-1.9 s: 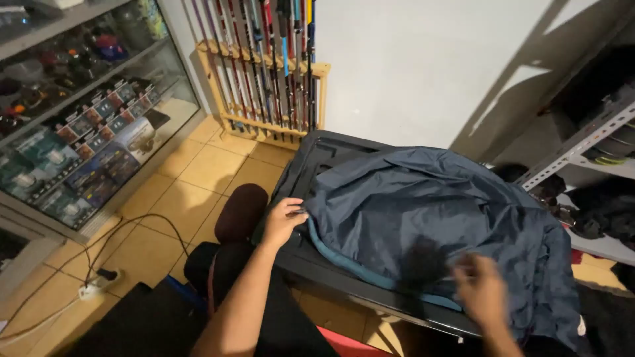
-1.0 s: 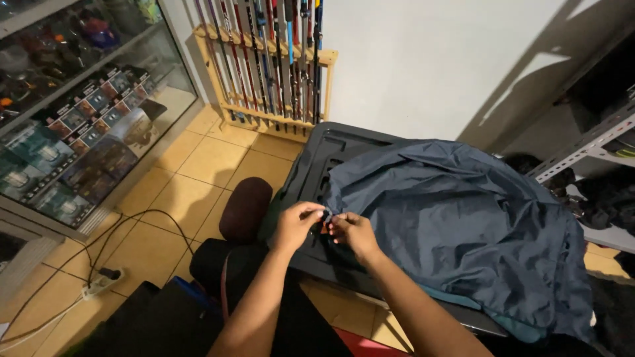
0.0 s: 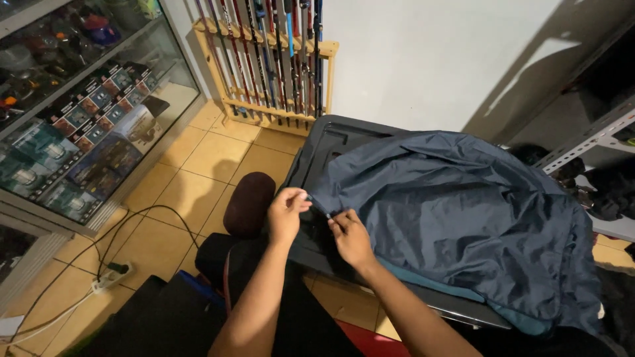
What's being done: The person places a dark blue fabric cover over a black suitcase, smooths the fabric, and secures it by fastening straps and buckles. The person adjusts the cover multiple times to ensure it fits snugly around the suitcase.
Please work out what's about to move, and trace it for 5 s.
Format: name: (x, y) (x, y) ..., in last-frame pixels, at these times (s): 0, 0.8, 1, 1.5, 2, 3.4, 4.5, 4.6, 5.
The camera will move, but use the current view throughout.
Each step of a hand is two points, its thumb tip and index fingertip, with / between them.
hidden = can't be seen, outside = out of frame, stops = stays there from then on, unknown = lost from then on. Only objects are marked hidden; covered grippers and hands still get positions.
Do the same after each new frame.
dark blue fabric cover with teal lining: (456, 213) (466, 216) (477, 216) (464, 217) (446, 216) (442, 205) (451, 212) stops
left hand: (303, 194)/(304, 192) (282, 191)/(283, 190) (331, 216)/(338, 194) (371, 251)/(385, 241) (317, 218)/(327, 203) (308, 214)/(316, 198) (367, 252)/(388, 247) (363, 246)/(383, 241) (352, 237)/(368, 232)
right hand: (331, 220)/(330, 225) (409, 267)/(406, 269) (410, 274)/(410, 279) (406, 278)/(408, 285) (407, 281)/(409, 286) (425, 282)/(428, 291) (412, 283)/(410, 294) (414, 282)/(409, 294) (407, 279)/(398, 285)

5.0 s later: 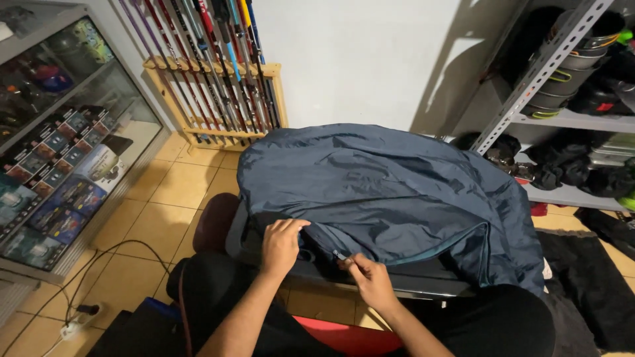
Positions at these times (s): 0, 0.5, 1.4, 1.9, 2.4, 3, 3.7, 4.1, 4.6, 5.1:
dark blue fabric cover with teal lining: (382, 193) (379, 201) (382, 197) (381, 192) (381, 189) (384, 198) (388, 200) (384, 200) (386, 200) (370, 199)
left hand: (295, 232)/(309, 225) (308, 236)/(321, 232) (320, 249)/(332, 227) (322, 242)/(329, 235) (293, 231)/(300, 224) (237, 222)/(242, 206) (322, 249)/(333, 242) (316, 243)/(324, 237) (269, 224)/(281, 211) (238, 226)/(243, 221)
right hand: (348, 262)/(342, 270) (333, 242)/(332, 251) (368, 259)/(365, 264) (371, 255)/(370, 257) (394, 247)/(390, 247) (379, 256)/(380, 261) (383, 257)/(381, 260) (390, 255)/(388, 257) (372, 258)/(374, 260) (372, 261)/(373, 263)

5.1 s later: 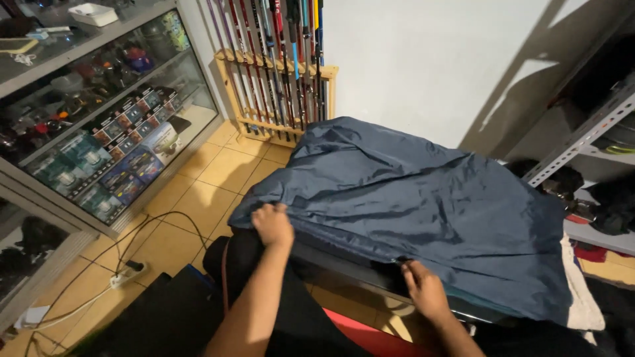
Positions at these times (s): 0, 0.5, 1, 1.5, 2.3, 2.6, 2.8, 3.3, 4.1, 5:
dark blue fabric cover with teal lining: (412, 208) (412, 206) (409, 204) (409, 198) (404, 200) (400, 201) (403, 200) (399, 198) (404, 203) (394, 200)
left hand: (280, 213)/(284, 210) (360, 256)/(376, 249) (349, 235)/(358, 229) (312, 214)/(325, 205) (289, 222)/(292, 203) (372, 264)/(383, 243) (365, 251)/(372, 245) (337, 229)/(348, 219) (304, 220)/(311, 205) (337, 226)/(349, 220)
right hand: (404, 270)/(405, 272) (408, 270)/(405, 271) (409, 267)/(409, 269) (409, 266)/(407, 260) (408, 269)/(406, 266) (408, 267)/(405, 268) (406, 269)/(403, 269) (413, 265)/(411, 264) (415, 263)/(412, 264) (418, 264)/(416, 263)

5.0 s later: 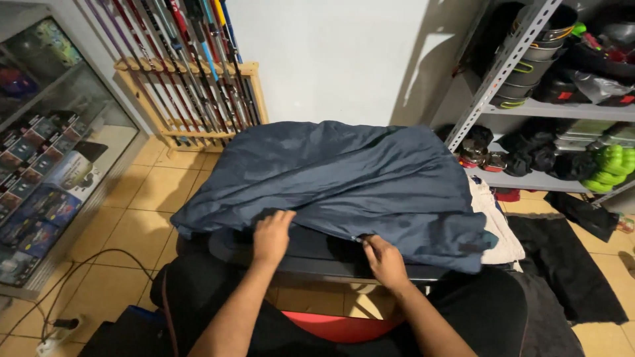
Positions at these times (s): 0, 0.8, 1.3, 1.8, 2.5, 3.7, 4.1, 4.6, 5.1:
left hand: (283, 224)/(294, 216) (308, 251)/(319, 223) (335, 238)/(345, 233) (314, 233)/(324, 222) (365, 262)/(385, 251) (379, 251)/(372, 242) (393, 243)/(386, 237) (391, 245)/(383, 240) (386, 245)/(377, 242)
right hand: (365, 243)/(364, 243) (363, 246)/(362, 248) (378, 254)/(377, 254) (412, 246)/(411, 247) (403, 246)/(397, 255) (397, 244)/(397, 247) (402, 243)/(400, 245) (400, 238)/(398, 243) (394, 245)/(401, 242)

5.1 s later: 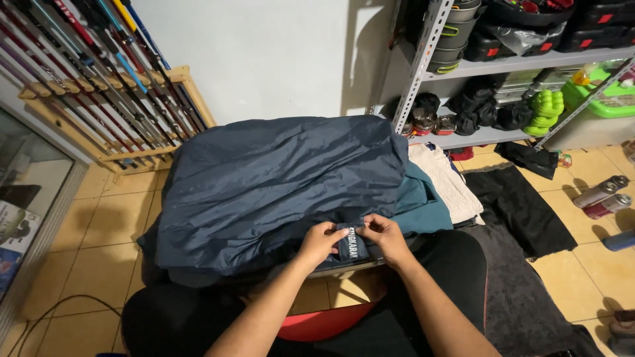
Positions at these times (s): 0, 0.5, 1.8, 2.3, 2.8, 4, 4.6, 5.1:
dark blue fabric cover with teal lining: (281, 190) (282, 192) (282, 196) (282, 196) (288, 176) (295, 172) (304, 125) (299, 188)
left hand: (349, 231)/(341, 229) (348, 231)/(342, 227) (315, 259)/(320, 248) (308, 255)/(309, 243) (209, 246)/(209, 226) (111, 218)/(116, 216) (62, 191)/(62, 176) (115, 272)/(112, 269)
right hand: (354, 230)/(360, 225) (348, 230)/(361, 237) (374, 219)/(379, 211) (339, 243)/(330, 225) (421, 202)/(406, 178) (486, 179)/(487, 187) (494, 138)/(484, 117) (486, 220)/(476, 202)

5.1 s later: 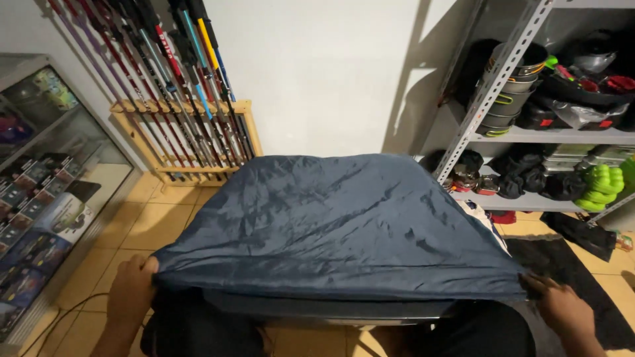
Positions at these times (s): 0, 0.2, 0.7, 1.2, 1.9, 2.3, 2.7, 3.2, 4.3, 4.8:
dark blue fabric cover with teal lining: (337, 228) (333, 231) (344, 235) (323, 225) (300, 207) (309, 230) (327, 234) (327, 227) (343, 233) (357, 230)
left hand: (153, 280)/(152, 277) (150, 291)/(152, 278) (219, 257)/(216, 249) (190, 267)/(177, 245) (67, 267)/(61, 254) (93, 284)/(88, 275) (206, 240)/(203, 230) (308, 309)/(346, 306) (288, 288)/(310, 259) (268, 311)/(247, 279)
right hand: (534, 296)/(523, 274) (545, 306)/(528, 285) (260, 285)/(270, 234) (247, 188)/(249, 182) (309, 189)/(294, 172) (264, 296)/(251, 283) (289, 235)/(280, 241) (383, 256)/(385, 264) (446, 189)/(437, 178) (489, 284)/(499, 262)

